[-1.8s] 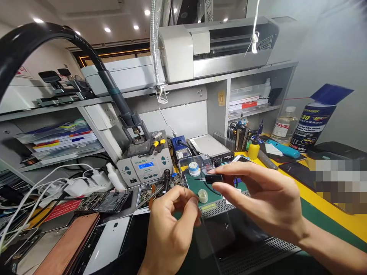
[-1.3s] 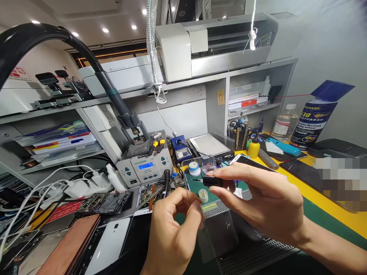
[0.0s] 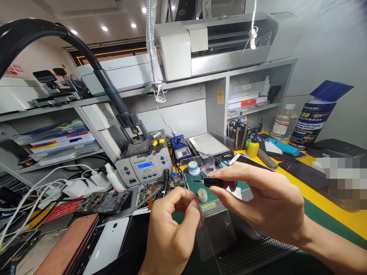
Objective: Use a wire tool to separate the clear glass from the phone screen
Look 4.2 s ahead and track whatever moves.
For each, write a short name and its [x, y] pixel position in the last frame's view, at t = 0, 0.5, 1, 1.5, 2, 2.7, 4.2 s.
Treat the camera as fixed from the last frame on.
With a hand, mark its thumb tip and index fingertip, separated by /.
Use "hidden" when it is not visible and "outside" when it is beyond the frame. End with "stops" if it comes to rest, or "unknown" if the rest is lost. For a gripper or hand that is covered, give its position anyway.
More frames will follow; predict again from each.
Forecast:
clear glass screen panel: [203, 205] [203, 205] [201, 205] [200, 203] [198, 202] [194, 199] [188, 197]
small black cap with thin applicator tip: [213, 183] [214, 185] [215, 188] [215, 193] [215, 196] [217, 197] [214, 193]
left hand: [201, 197]/[202, 216] [199, 196]/[201, 214] [197, 195]/[200, 213] [196, 194]/[198, 208] [193, 192]/[196, 204] [189, 190]/[191, 200] [184, 188]/[186, 197]
right hand: [215, 188]/[214, 177] [217, 192]/[215, 183] [217, 196]/[216, 186] [217, 200]/[216, 191] [218, 200]/[218, 194] [219, 202]/[218, 195] [218, 198]/[213, 188]

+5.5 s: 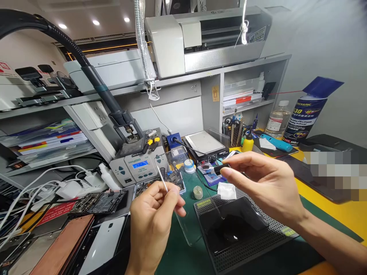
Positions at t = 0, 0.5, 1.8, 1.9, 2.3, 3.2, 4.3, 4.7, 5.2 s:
small black cap with thin applicator tip: [221, 170] [213, 179] [216, 168] [218, 166] [219, 174] [215, 183] [219, 191] [220, 193] [222, 195]
left hand: [178, 185]/[180, 197] [179, 185]/[181, 196] [181, 188]/[183, 200] [180, 187]/[182, 199] [175, 186]/[178, 197] [176, 185]/[178, 197] [172, 185]/[173, 193] [168, 184]/[170, 190] [165, 183]/[167, 187]
right hand: [220, 171]/[222, 167] [215, 182]/[211, 176] [220, 174]/[217, 165] [221, 172]/[219, 163] [218, 176]/[219, 171] [217, 186]/[216, 182] [221, 193]/[222, 192] [221, 194]/[222, 194] [225, 196]/[223, 195]

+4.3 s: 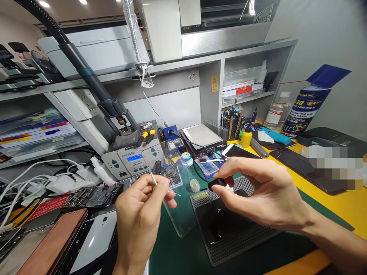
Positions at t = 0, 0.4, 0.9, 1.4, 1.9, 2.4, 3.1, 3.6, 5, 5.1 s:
clear glass screen panel: [175, 187] [173, 187] [171, 185] [171, 193] [208, 214] [234, 229] [228, 217] [220, 216] [157, 200] [156, 200]
small black cap with thin applicator tip: [216, 185] [217, 187] [219, 189] [238, 150] [237, 155] [226, 167] [224, 182] [217, 179] [192, 173] [192, 174]
left hand: [166, 178]/[168, 187] [162, 178]/[165, 184] [160, 177]/[162, 181] [163, 182]/[168, 182] [166, 196]/[190, 195] [184, 225]/[208, 222] [184, 216]/[192, 201] [203, 198]/[198, 205] [149, 185]/[149, 189] [149, 185]/[150, 189]
right hand: [218, 187]/[220, 186] [219, 188]/[220, 188] [222, 190]/[220, 189] [237, 152]/[242, 154] [238, 151]/[235, 156] [226, 154]/[215, 168] [218, 173]/[219, 180] [214, 166]/[211, 176] [187, 179]/[189, 176] [188, 181]/[188, 178]

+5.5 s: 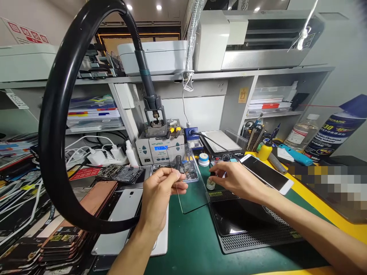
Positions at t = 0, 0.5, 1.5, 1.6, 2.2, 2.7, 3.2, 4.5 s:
clear glass screen panel: [187, 185] [188, 182] [199, 186] [198, 186] [204, 189] [205, 189] [203, 189] [198, 187]
small black cap with thin applicator tip: [213, 173] [214, 169] [231, 159] [226, 162] [218, 172] [219, 171] [222, 170] [226, 172]
left hand: [181, 171]/[179, 174] [182, 171]/[180, 176] [196, 178]/[194, 184] [199, 179]/[196, 186] [205, 182]/[199, 191] [204, 182]/[199, 190] [201, 181]/[196, 189] [196, 178]/[191, 187]
right hand: [210, 177]/[209, 175] [213, 172]/[213, 173] [229, 159]/[230, 158] [227, 163]/[228, 161] [216, 177]/[219, 169] [217, 176]/[219, 170] [221, 174]/[223, 168] [225, 174]/[227, 170]

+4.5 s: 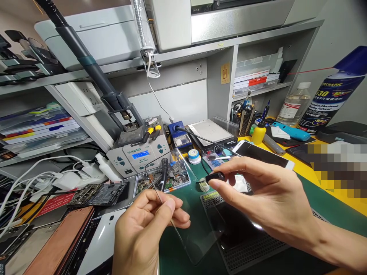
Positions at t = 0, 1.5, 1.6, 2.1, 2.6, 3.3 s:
small black cap with thin applicator tip: [214, 179] [212, 173] [212, 173] [216, 168] stops
right hand: [213, 182]/[215, 175] [212, 182]/[213, 168] [213, 182]/[214, 169] [216, 177]/[217, 165] stops

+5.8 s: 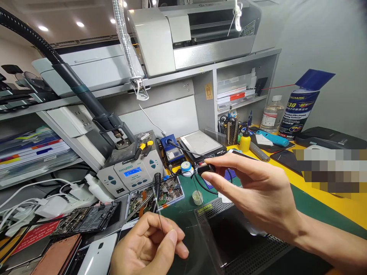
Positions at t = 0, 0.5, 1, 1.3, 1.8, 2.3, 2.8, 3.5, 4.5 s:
small black cap with thin applicator tip: [205, 170] [206, 167] [208, 162] [198, 174] [196, 186] [196, 184] [198, 175] [186, 201] [187, 201]
right hand: [206, 178]/[205, 163] [207, 173]/[206, 162] [208, 164]/[206, 158] [197, 177]/[195, 173] [196, 190]/[191, 185] [195, 187]/[195, 186] [194, 182]/[199, 179] [184, 210]/[189, 198] [184, 208]/[188, 199]

